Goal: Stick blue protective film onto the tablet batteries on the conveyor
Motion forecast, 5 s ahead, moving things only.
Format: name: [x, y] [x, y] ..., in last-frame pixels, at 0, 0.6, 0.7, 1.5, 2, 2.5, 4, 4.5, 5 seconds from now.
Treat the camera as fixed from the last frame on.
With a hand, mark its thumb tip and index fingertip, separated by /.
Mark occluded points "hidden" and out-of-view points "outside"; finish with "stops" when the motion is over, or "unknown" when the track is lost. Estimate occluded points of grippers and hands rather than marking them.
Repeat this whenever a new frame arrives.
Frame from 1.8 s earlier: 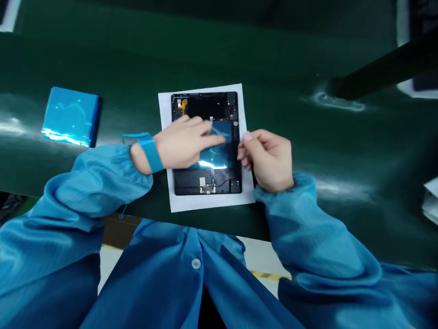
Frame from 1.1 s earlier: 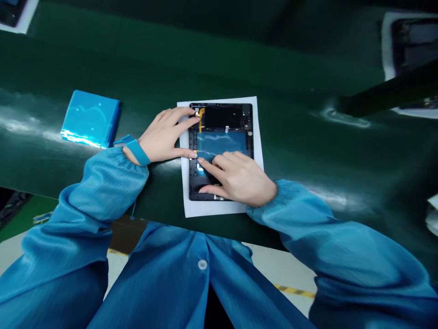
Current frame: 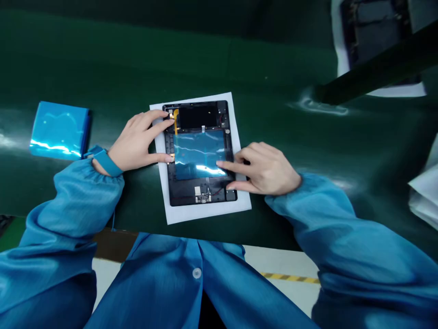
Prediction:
open black tablet on white sheet: [200, 153] [200, 153] [200, 153] [198, 147] [198, 154] [200, 139] [78, 10] stops
open black tablet on white sheet: [378, 38] [378, 38] [378, 38] [378, 38] [378, 38] [378, 38] hidden hidden [220, 156]
blue protective film: [201, 154] [201, 154] [201, 154] [201, 154] [199, 156] [202, 146] [81, 14] stops
left hand: [175, 161]/[176, 120] [173, 164]/[177, 122] [173, 164]/[177, 123] [201, 104]/[196, 92] [185, 96]/[186, 97] [188, 70]/[190, 73] [190, 134]/[185, 137] [173, 123]/[172, 124] [94, 138]/[80, 136]
right hand: [226, 188]/[218, 161] [226, 181]/[220, 161] [226, 182]/[220, 162] [240, 155]/[243, 139] [233, 163]/[237, 146] [231, 174]/[230, 171] unknown

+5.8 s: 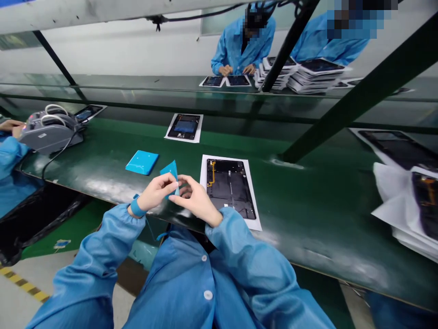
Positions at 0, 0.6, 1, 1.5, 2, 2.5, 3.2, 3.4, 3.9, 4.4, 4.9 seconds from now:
blue protective film: [170, 175] [164, 156] [150, 144] [190, 170] [216, 178] [225, 178] [232, 183] [233, 184] stops
pale blue film backing sheet: hidden [193, 188] [128, 237] hidden hidden hidden hidden hidden hidden hidden hidden
left hand: [181, 184]/[174, 189] [147, 156]/[141, 158] [142, 152]/[134, 155] [185, 186]/[179, 191] [198, 171]/[194, 169] [210, 176]/[203, 181] [206, 187]/[208, 190] [207, 191]/[208, 194] stops
right hand: [170, 197]/[174, 177] [202, 202]/[202, 204] [129, 239]/[128, 241] [188, 183]/[184, 184] [222, 184]/[222, 199] [234, 180]/[238, 185] [241, 181]/[247, 185] [240, 181]/[245, 186] [240, 184]/[247, 188] stops

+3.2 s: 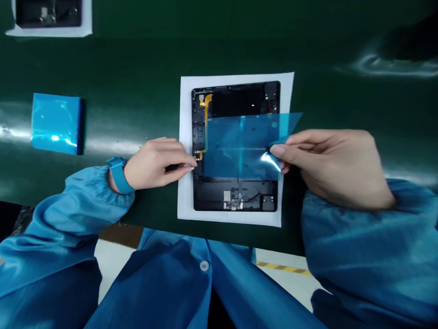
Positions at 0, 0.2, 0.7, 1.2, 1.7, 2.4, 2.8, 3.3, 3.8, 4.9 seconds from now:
blue protective film: [245, 146] [246, 149] [244, 152] [244, 152] [243, 152] [240, 152] [238, 152] [245, 153] [238, 150] [241, 152]
left hand: [192, 168]/[196, 168] [194, 173]/[198, 173] [195, 174]/[197, 174] [195, 174]/[197, 172] [195, 174]/[197, 172] [193, 174]/[197, 171] [209, 164]/[216, 156] [231, 162]/[267, 156] [202, 175]/[208, 111] [204, 175]/[209, 109]
right hand: [267, 148]/[275, 148] [265, 149]/[271, 150] [263, 152]/[272, 154] [263, 154]/[269, 154] [261, 154]/[269, 156] [260, 156]/[266, 152] [279, 141]/[275, 151] [302, 124]/[294, 134] [219, 191]/[214, 158] [248, 171]/[254, 135]

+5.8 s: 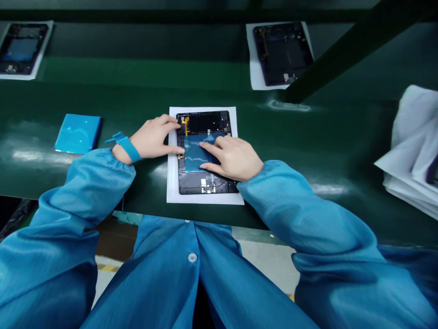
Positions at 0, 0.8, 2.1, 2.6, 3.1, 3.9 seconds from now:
open black tablet on white sheet: [206, 152] [204, 149] [146, 28] [111, 28] stops
open black tablet on white sheet: [283, 53] [283, 53] [283, 53] hidden hidden [206, 152]
blue protective film: [204, 152] [205, 153] [153, 35] [113, 28] stops
left hand: [183, 151]/[183, 125] [193, 113]/[195, 117] [158, 123]/[158, 117] [164, 123]/[162, 118] [111, 135]/[97, 131] [122, 142]/[120, 151]
right hand: [202, 163]/[203, 141] [230, 148]/[229, 137] [194, 51]/[198, 61] unknown

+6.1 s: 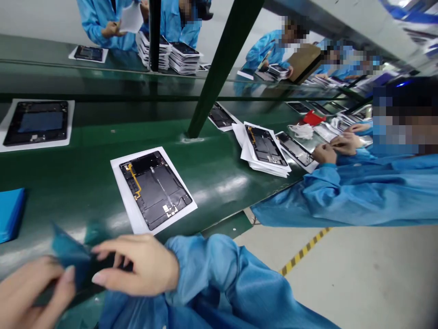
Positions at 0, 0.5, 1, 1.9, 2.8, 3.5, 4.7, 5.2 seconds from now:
blue protective film: [73, 252] [107, 232] [137, 215] [149, 183] [161, 185] stops

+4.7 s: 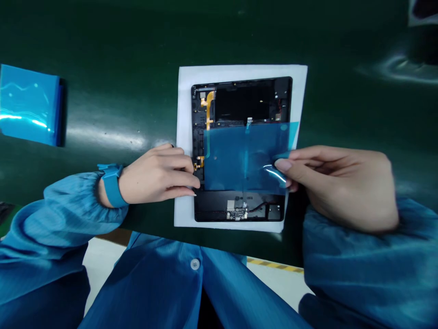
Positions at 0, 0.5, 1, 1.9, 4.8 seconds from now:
blue protective film: [247, 157] [246, 157] [237, 154] [228, 162] outside
left hand: [197, 193]/[198, 186] [196, 193]/[198, 185] [214, 167]/[225, 159] [204, 164]/[207, 112] [171, 120]/[170, 111]
right hand: [272, 164]/[277, 161] [272, 163]/[274, 158] [325, 132]/[311, 139] [220, 175]/[218, 135] unknown

